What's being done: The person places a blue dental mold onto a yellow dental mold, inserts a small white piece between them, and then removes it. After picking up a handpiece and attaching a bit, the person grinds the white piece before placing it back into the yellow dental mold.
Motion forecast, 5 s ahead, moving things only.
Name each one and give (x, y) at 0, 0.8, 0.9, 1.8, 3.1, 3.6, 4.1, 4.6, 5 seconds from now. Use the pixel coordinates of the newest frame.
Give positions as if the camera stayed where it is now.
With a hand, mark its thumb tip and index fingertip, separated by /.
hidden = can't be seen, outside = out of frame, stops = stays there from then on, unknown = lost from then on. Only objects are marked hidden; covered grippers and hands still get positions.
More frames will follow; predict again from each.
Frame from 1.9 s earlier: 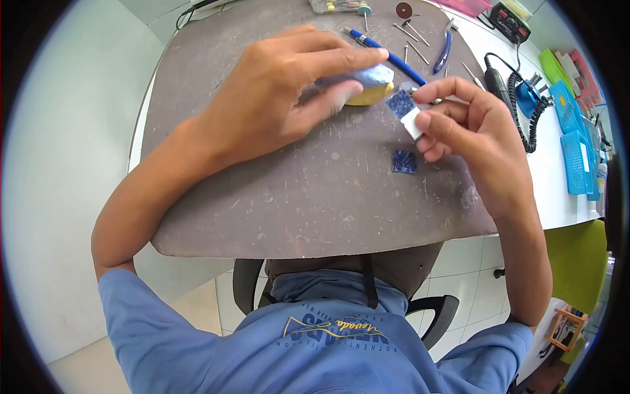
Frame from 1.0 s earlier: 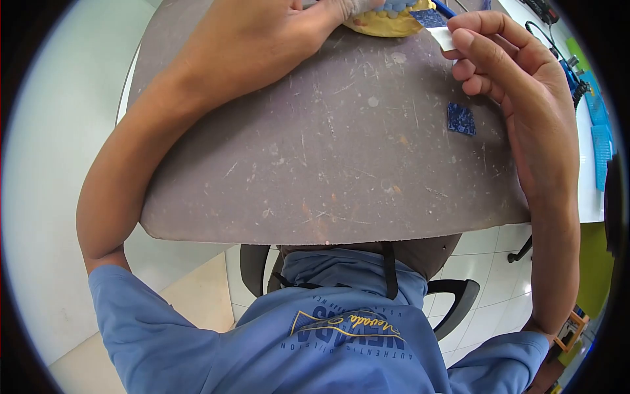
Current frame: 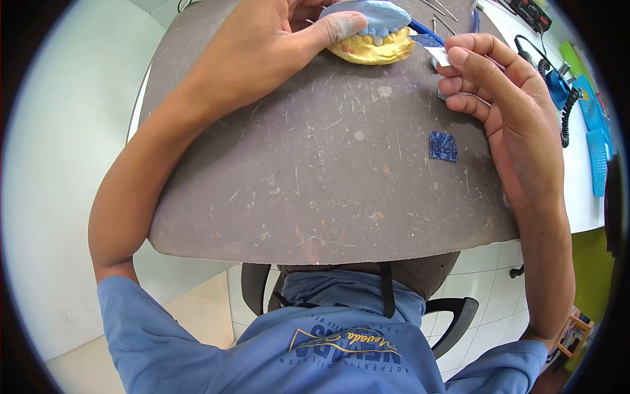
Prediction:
blue dental mold: (379, 17) (373, 15) (375, 15) (373, 17) (371, 10) (367, 12) (371, 18) (370, 26) (408, 58)
yellow dental mold: (374, 49) (370, 46) (371, 46) (368, 51) (364, 47) (361, 47) (366, 53) (370, 59) (407, 39)
articulating paper with white tab: (434, 48) (435, 14) (438, 16) (419, 51) (400, 37) (400, 36) (400, 44) (405, 60) hidden
left hand: (372, 19)/(373, 7) (365, 19)/outside (367, 19)/outside (361, 16)/outside (360, 5)/outside (359, 13)/outside (361, 31)/(384, 4) (348, 36)/(379, 4) (355, 71)/(373, 46)
right hand: (463, 51)/(446, 47) (468, 17)/(446, 9) (474, 22)/(452, 12) (449, 51)/(429, 50) (430, 27)/(407, 31) (437, 23)/(413, 24) (454, 30)/(429, 1) (392, 19)/(399, 39) (406, 77)/(398, 50)

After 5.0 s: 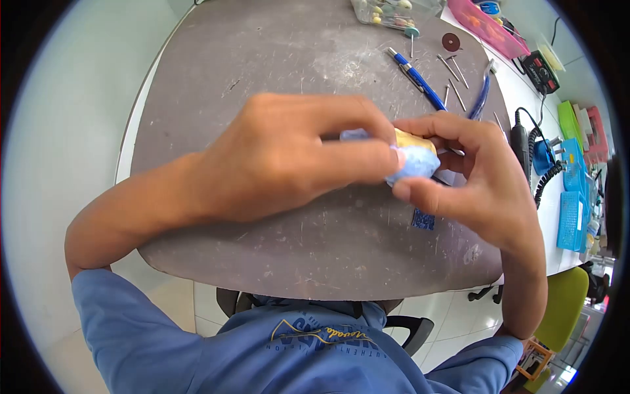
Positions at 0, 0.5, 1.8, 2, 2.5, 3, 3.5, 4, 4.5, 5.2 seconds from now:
blue dental mold: (408, 163) (370, 201) (395, 182) (429, 119) (438, 106) (434, 127) (437, 131) (488, 93) (441, 96) (419, 111)
yellow dental mold: (413, 141) (379, 168) (402, 145) (386, 105) (398, 105) (393, 124) (396, 129) (381, 113) (377, 119) (377, 145)
articulating paper with white tab: hidden hidden hidden (417, 166) (427, 162) (425, 177) (424, 183) (399, 158) (390, 184) (390, 184)
small white dental crown: hidden (383, 177) hidden hidden hidden hidden hidden (396, 137) (388, 126) (380, 143)
left hand: (355, 164)/(380, 149) (341, 210)/(376, 136) (364, 212)/(388, 121) (402, 152)/(409, 94) (399, 112)/(399, 96) (393, 133)/(395, 114) (390, 138)/(397, 114) (380, 122)/(389, 95) (369, 113)/(385, 68) (352, 148)/(371, 125)
right hand: (401, 190)/(400, 136) (385, 213)/(394, 142) (393, 236)/(401, 129) (450, 159)/(421, 111) (460, 117)/(440, 73) (431, 153)/(428, 99) (432, 157)/(435, 98) (498, 97)/(492, 67) (452, 107)/(473, 64) (404, 167)/(413, 133)

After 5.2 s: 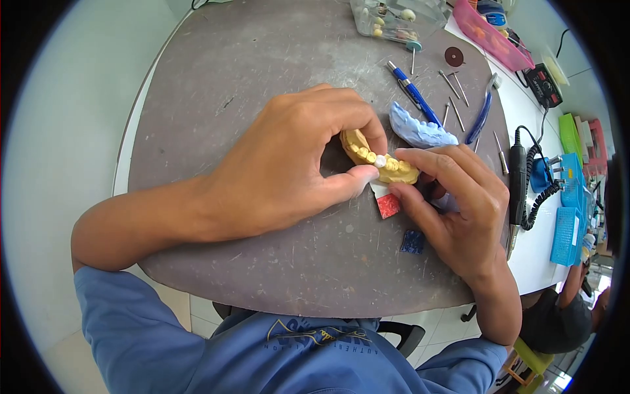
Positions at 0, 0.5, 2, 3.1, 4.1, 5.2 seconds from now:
small white dental crown: (380, 161) (380, 161) (339, 178) stops
black and silver rotary handpiece: (517, 187) (517, 187) (518, 206) (517, 280) (514, 284) (510, 276)
grinding bit with gray-green tip: (450, 84) (450, 84) (450, 84) (450, 84) hidden (562, 189)
thin metal bur: hidden hidden (500, 255) (550, 207) hidden (467, 145)
left hand: (353, 164)/(372, 145) (358, 161)/(371, 148) (401, 297)/(468, 282) (495, 324)/(501, 287) (497, 324)/(502, 290) (495, 325)/(495, 295)
right hand: (400, 184)/(411, 154) (408, 185)/(410, 153) (525, 223)/(522, 205) (558, 261)/(546, 233) (449, 106)/(463, 104) (574, 184)/(571, 157)

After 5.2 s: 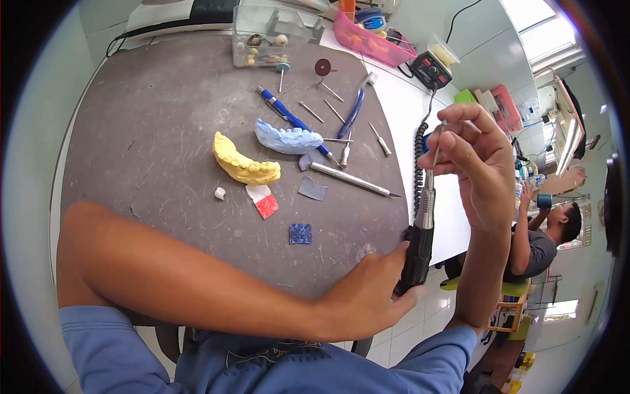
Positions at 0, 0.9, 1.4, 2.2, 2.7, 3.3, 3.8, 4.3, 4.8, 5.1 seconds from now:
small white dental crown: (220, 194) (220, 194) (220, 194) (220, 194) (220, 194) (220, 194) (220, 194) (223, 196) (357, 226) (357, 222)
black and silver rotary handpiece: (420, 241) (420, 243) (420, 240) (415, 230) (411, 226) (384, 363) (452, 290) (431, 288) (431, 276) (429, 289)
grinding bit with gray-green tip: (439, 144) (430, 158) (428, 159) (411, 146) (405, 144) outside (435, 223) (391, 211) (407, 181) (400, 207)
left hand: (421, 287)/(411, 262) (421, 288)/(409, 264) (421, 287)/(408, 268) (422, 277)/(413, 258) (420, 271)/(408, 248) (397, 340)/(418, 330) (193, 203)/(199, 174) (213, 208)/(217, 190) (355, 235)/(363, 218) (351, 231)/(358, 209)
right hand: (444, 132)/(438, 113) (436, 139)/(430, 128) (429, 137)/(427, 132) (426, 135)/(425, 126) (410, 229)/(427, 224) (449, 350)/(370, 370) (460, 311)/(458, 244) (404, 255)/(422, 226) (414, 230)/(420, 192) (409, 241)/(416, 225)

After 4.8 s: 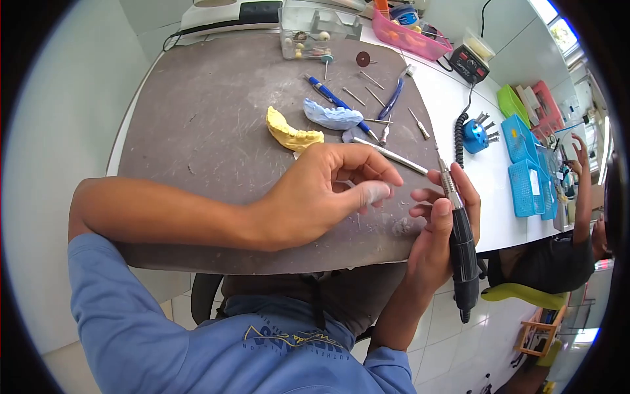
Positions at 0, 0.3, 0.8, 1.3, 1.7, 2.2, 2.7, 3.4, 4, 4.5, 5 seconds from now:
small white dental crown: (391, 189) (390, 185) (372, 192) stops
black and silver rotary handpiece: (462, 246) (458, 256) (419, 283) (397, 285) (389, 281) (391, 277) (387, 273) stops
grinding bit with gray-green tip: (437, 151) (430, 174) (396, 187) (390, 193) (383, 192) (380, 192) (376, 189) stops
left hand: (387, 193)/(396, 180) (383, 188)/(390, 172) (367, 192)/(373, 184) (366, 185)/(378, 180) (365, 187)/(376, 183) (362, 186)/(369, 184) stops
right hand: (442, 192)/(451, 163) (437, 202)/(447, 193) (390, 223)/(421, 212) (373, 227)/(414, 225) (365, 224)/(409, 225) (363, 223)/(404, 221) (357, 220)/(400, 216) stops

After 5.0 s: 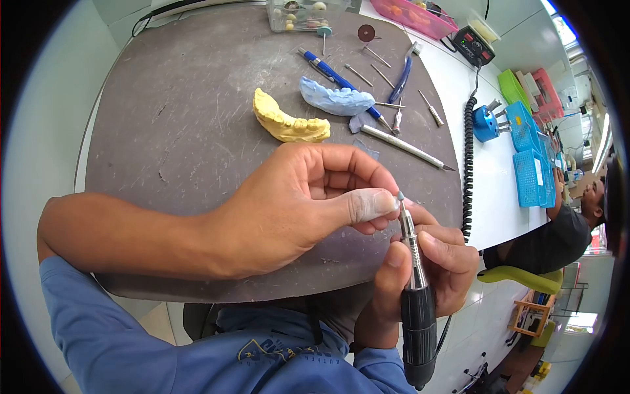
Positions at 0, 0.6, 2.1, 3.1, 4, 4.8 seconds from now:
black and silver rotary handpiece: (418, 303) (421, 303) (422, 304) (412, 316) (418, 302) (416, 300)
grinding bit with gray-green tip: (402, 200) (404, 202) (406, 204) (401, 218) (401, 202) (399, 202)
right hand: (381, 238)/(429, 235) (388, 242)/(434, 236) (392, 248)/(433, 239) (374, 273)/(425, 253) (380, 241)/(428, 236) (377, 244)/(425, 234)

